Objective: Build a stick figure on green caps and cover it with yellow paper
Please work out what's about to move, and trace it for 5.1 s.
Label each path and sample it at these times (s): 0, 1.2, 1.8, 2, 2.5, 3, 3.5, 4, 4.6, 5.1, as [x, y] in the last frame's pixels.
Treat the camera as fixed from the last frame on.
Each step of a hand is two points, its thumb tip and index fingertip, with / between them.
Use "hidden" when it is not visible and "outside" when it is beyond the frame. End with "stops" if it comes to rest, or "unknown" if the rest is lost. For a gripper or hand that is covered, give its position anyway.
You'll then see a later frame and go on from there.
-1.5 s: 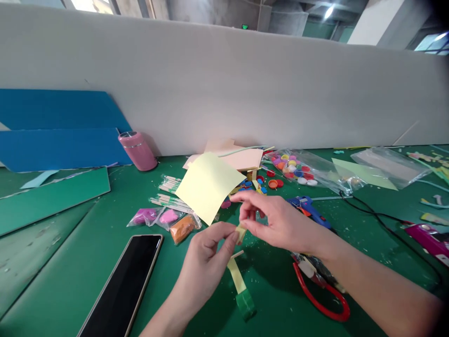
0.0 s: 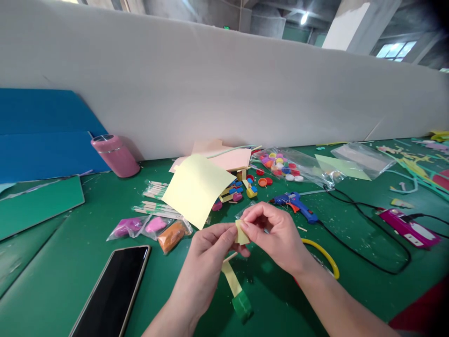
small yellow paper piece: [241, 233] [240, 224] [243, 221] [248, 233] [243, 238] [244, 231] stops
left hand: [241, 227]/[253, 227] [248, 229]/[255, 244] [248, 231]/[254, 231] [236, 227]/[248, 238] [243, 228]/[243, 241] [245, 231]/[247, 233] [245, 230]/[247, 234] stops
right hand: [243, 225]/[247, 228] [242, 217]/[250, 223] [245, 223]/[244, 227] [254, 235]/[245, 233] [260, 232]/[255, 229] [246, 231]/[251, 246] [247, 229]/[249, 242] [246, 228]/[250, 243] [247, 229]/[253, 244] [247, 228]/[254, 245]

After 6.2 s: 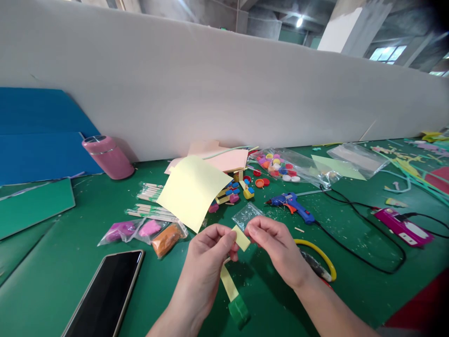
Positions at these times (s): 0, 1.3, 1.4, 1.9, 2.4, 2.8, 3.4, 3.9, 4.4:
small yellow paper piece: [241, 238] [243, 246] [243, 245] [231, 229] [229, 226] [219, 220] [223, 223] [226, 226] [227, 226]
scissors with red and yellow handles: [307, 262] [307, 262] [307, 262] [297, 258] [296, 256] [268, 260] [258, 268] stops
left hand: [237, 230]/[235, 241] [250, 244]/[246, 252] [250, 244]/[246, 252] [233, 228]/[229, 234] [229, 225]/[227, 231] [220, 220]/[216, 225] [225, 223]/[223, 227] [229, 225]/[226, 231] [229, 224]/[227, 230]
right hand: [249, 227]/[252, 244] [247, 243]/[255, 251] [247, 241]/[255, 251] [305, 260]/[297, 247] [304, 272]/[295, 249] [260, 273]/[254, 255] [249, 262]/[245, 268] [249, 278]/[242, 268] [255, 265]/[240, 275]

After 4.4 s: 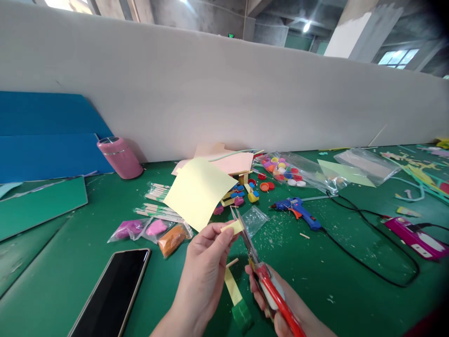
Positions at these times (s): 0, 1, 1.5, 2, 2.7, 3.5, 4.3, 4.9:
small yellow paper piece: [234, 227] [234, 229] [257, 260] [247, 235] [223, 226] [226, 229] stops
scissors with red and yellow handles: [262, 272] [267, 268] [282, 235] [276, 248] [268, 265] [263, 283] stops
left hand: [235, 226]/[233, 231] [236, 229]/[232, 237] [265, 257]/[257, 269] [250, 239]/[248, 241] [225, 224]/[219, 235] [229, 226]/[225, 235] stops
right hand: [259, 269]/[244, 278] [263, 291]/[255, 276] [264, 257]/[266, 238] unknown

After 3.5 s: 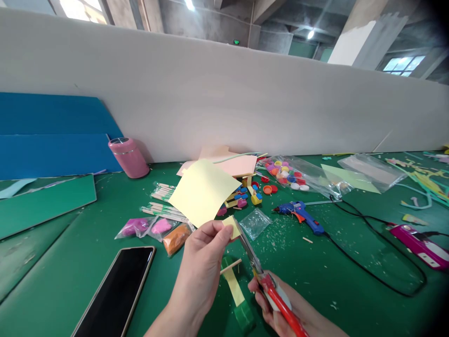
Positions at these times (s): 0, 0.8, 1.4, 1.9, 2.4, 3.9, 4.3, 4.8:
small yellow paper piece: [232, 227] [232, 228] [232, 228] [232, 228] [232, 229] [240, 236] [264, 271] [255, 246]
scissors with red and yellow handles: [266, 283] [266, 283] [266, 282] [266, 282] [266, 282] [278, 271] [286, 241] [293, 229]
left hand: [235, 225]/[230, 234] [235, 226]/[231, 236] [235, 226]/[230, 235] [235, 226]/[230, 235] [235, 226]/[231, 234] [244, 233]/[237, 243] [270, 267]/[262, 281] [266, 250]/[257, 255]
right hand: [262, 282]/[251, 296] [256, 274]/[256, 290] [254, 271]/[255, 290] [258, 276]/[258, 293] [259, 280]/[258, 293] [268, 288]/[271, 292] [265, 267]/[273, 255] [263, 245]/[272, 239]

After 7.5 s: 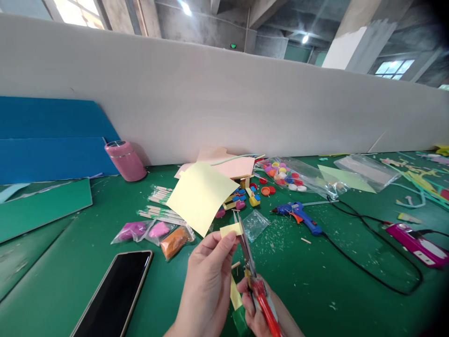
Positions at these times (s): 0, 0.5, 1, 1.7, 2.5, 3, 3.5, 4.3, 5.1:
small yellow paper piece: [231, 231] [231, 231] [245, 242] [259, 247] [235, 233] [237, 234] stops
scissors with red and yellow handles: hidden [257, 285] [285, 254] [289, 235] [273, 287] stops
left hand: [237, 232]/[234, 236] [237, 232]/[234, 237] [251, 242]/[247, 250] [265, 251]/[261, 259] [239, 231]/[232, 239] stops

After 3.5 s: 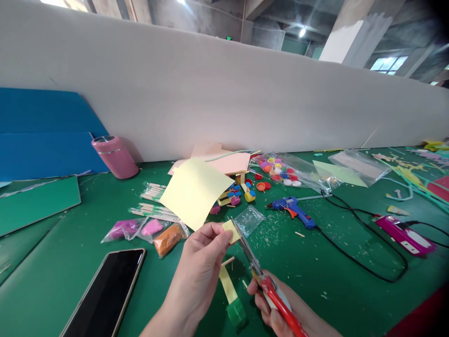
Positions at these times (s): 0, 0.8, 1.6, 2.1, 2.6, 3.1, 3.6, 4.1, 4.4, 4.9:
small yellow paper piece: [231, 231] [231, 232] [231, 232] [231, 231] [230, 233] [231, 235] [237, 241] [248, 316] [244, 307] [239, 302]
scissors with red and yellow handles: [265, 283] [264, 283] [264, 284] [264, 284] [262, 286] [283, 266] [304, 267] [304, 271] stops
left hand: [235, 228]/[227, 236] [235, 230]/[227, 236] [234, 230]/[225, 237] [234, 229]/[226, 236] [234, 231]/[225, 239] [234, 230]/[226, 239] [243, 240]/[237, 244] [253, 306]/[245, 331] [249, 303]/[244, 324] [245, 297]/[240, 316]
right hand: [266, 278]/[255, 300] [259, 287]/[255, 301] [253, 271]/[255, 294] [254, 283]/[257, 297] [257, 284]/[254, 302] [276, 278]/[275, 280] [307, 273]/[303, 255] outside/[238, 295] [246, 333]/[237, 285] [249, 307]/[237, 293]

